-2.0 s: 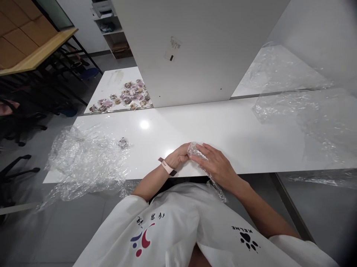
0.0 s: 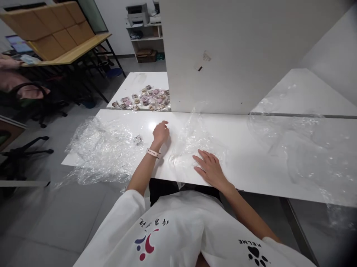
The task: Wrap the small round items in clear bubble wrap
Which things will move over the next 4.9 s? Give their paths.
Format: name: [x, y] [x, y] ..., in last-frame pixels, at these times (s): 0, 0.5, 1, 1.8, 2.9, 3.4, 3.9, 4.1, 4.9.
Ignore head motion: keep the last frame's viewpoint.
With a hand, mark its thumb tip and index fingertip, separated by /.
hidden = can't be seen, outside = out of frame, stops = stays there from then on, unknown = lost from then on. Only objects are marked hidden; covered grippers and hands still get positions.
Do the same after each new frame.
clear bubble wrap sheet: [196, 147] [196, 147] [196, 147] [212, 157] [201, 125] [194, 156] [206, 164] [197, 162] [202, 156]
pair of small round gold and silver items: hidden hidden [172, 114] [186, 173] [152, 90] [201, 181] [175, 177] [166, 170] [133, 148]
left hand: [166, 129]/[168, 123] [160, 109]/[158, 103] [175, 120]/[178, 112] [195, 179]/[197, 171] [158, 103]/[156, 44] [215, 194]/[207, 162] [190, 184]/[191, 169] [198, 194]/[215, 181] [148, 154]/[144, 144]
right hand: [196, 166]/[192, 156] [197, 165]/[193, 156] [199, 162]/[197, 156] [238, 168]/[234, 169] [249, 137]/[241, 140] [235, 151]/[228, 154] [240, 150]/[237, 153] [216, 161]/[214, 163] [273, 144]/[271, 145]

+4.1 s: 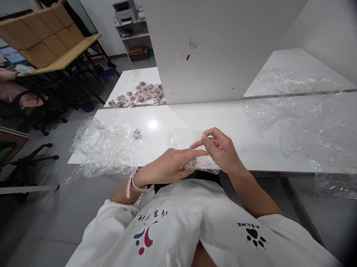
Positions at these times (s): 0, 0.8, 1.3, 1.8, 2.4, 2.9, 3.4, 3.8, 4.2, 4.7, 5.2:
clear bubble wrap sheet: [190, 145] [194, 139] [192, 143] [199, 139] [194, 138] [194, 137] [194, 139] [195, 145] [195, 143] [194, 140] [197, 135]
pair of small round gold and silver items: [161, 151] [129, 135] [145, 123] [164, 133] [190, 147] [188, 149] [190, 150] [190, 149] [190, 147] [190, 140] [186, 140]
left hand: [191, 170]/[205, 156] [143, 139]/[139, 131] [146, 125]/[145, 120] [199, 157]/[204, 144] [178, 147]/[180, 135] [174, 151]/[177, 140] [184, 160]/[188, 146] [182, 147]/[180, 142] [177, 150]/[180, 149] [177, 137]/[179, 140] [168, 146]/[162, 146]
right hand: [203, 137]/[204, 141] [254, 116]/[253, 119] [237, 122]/[238, 123] [209, 160]/[207, 151] [195, 141]/[196, 144] [201, 142]/[200, 132] [195, 163]/[191, 147] [200, 147]/[201, 146] [203, 155]/[200, 150] [200, 140]/[199, 134] [194, 150]/[189, 142]

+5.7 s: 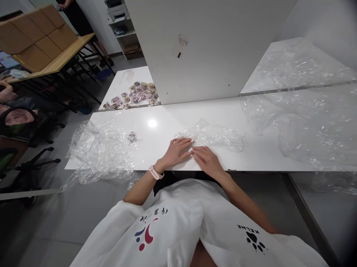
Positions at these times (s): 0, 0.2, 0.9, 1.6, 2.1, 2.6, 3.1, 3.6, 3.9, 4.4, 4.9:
clear bubble wrap sheet: [205, 137] [206, 136] [189, 136] [191, 138] [268, 91] hidden hidden hidden hidden hidden hidden
pair of small round gold and silver items: hidden hidden hidden [192, 139] [268, 91] hidden hidden hidden hidden hidden hidden
clear bubble wrap sheet: hidden hidden hidden hidden hidden hidden [281, 135] [247, 146] [236, 145] [190, 136] [182, 137]
left hand: [192, 151]/[196, 143] [187, 151]/[193, 143] [188, 143]/[191, 139] [189, 132]/[188, 130] [197, 135]/[199, 129] [197, 136]/[201, 131] [197, 132]/[197, 129] [201, 145]/[199, 140] [189, 129]/[187, 130] [131, 116]/[123, 115] [147, 135]/[147, 132]
right hand: [197, 155]/[193, 151] [218, 144]/[221, 143] [184, 150]/[177, 141] [197, 132]/[190, 133] [262, 94]/[271, 87] [239, 100]/[252, 87] [229, 134]/[224, 134] [259, 161]/[262, 151] [284, 153]/[304, 151] unknown

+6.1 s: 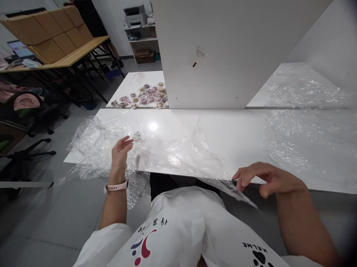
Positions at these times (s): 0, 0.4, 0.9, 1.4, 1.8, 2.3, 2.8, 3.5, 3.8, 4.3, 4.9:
clear bubble wrap sheet: [181, 157] [183, 159] [192, 149] [193, 143] [193, 143] [193, 143] [198, 149] [198, 139] [199, 139] [198, 141] [198, 143]
left hand: [134, 142]/[130, 136] [184, 184]/[184, 178] [185, 164]/[190, 152] [164, 111]/[165, 98] [164, 103]/[165, 100] [186, 147]/[197, 142] [168, 179]/[173, 160] [171, 140]/[174, 137] [192, 163]/[196, 148] [191, 152]/[186, 148] [179, 146]/[181, 148]
right hand: [261, 196]/[246, 189] [185, 144]/[184, 142] [216, 124]/[213, 120] [191, 143]/[187, 133] [190, 142]/[186, 133] [194, 137]/[189, 130] [213, 193]/[207, 169] [213, 147]/[216, 139] [197, 162]/[195, 148] [203, 151]/[204, 156] [214, 149]/[213, 151]

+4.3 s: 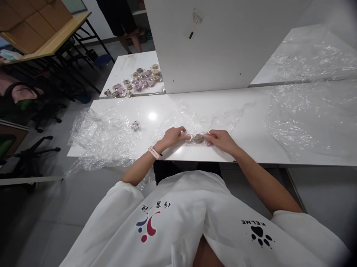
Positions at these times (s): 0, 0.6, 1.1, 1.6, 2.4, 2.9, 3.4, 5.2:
clear bubble wrap sheet: [198, 126] [198, 128] [197, 126] [200, 127] [216, 134] [278, 88] hidden hidden
pair of small round gold and dark items: [195, 138] [197, 137] [197, 130] [200, 128] [225, 132] [281, 83] hidden hidden
left hand: [191, 138]/[186, 134] [179, 133]/[181, 135] [180, 137]/[187, 130] [197, 133]/[189, 127] [214, 134]/[207, 129] [182, 144]/[181, 138] [180, 143]/[181, 138] [151, 86]/[150, 86]
right hand: [203, 136]/[205, 140] [215, 133]/[213, 135] [212, 135]/[207, 131] [205, 140]/[200, 134] [219, 139]/[212, 130] [289, 76]/[287, 79] [252, 68]/[258, 68] [202, 129]/[200, 121]

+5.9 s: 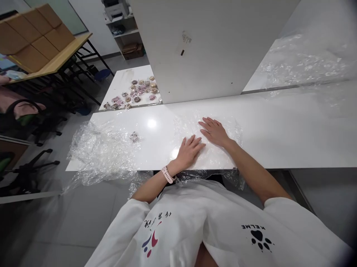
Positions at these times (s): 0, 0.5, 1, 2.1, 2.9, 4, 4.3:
clear bubble wrap sheet: [208, 145] [206, 143] [213, 134] [206, 142] [203, 137] [276, 72] [246, 89]
pair of small round pink items: hidden [199, 144] [199, 144] [201, 147] [200, 137] [276, 69] [247, 87]
left hand: [199, 149]/[208, 143] [173, 170]/[179, 165] [196, 124]/[197, 117] [189, 150]/[195, 144] [187, 138]/[189, 129] [180, 152]/[181, 145] [178, 152]/[180, 145]
right hand: [201, 129]/[199, 122] [217, 175]/[209, 166] [236, 145]/[240, 136] [212, 157]/[209, 148] [216, 146]/[212, 142] [274, 65]/[274, 72] [248, 78]/[250, 80]

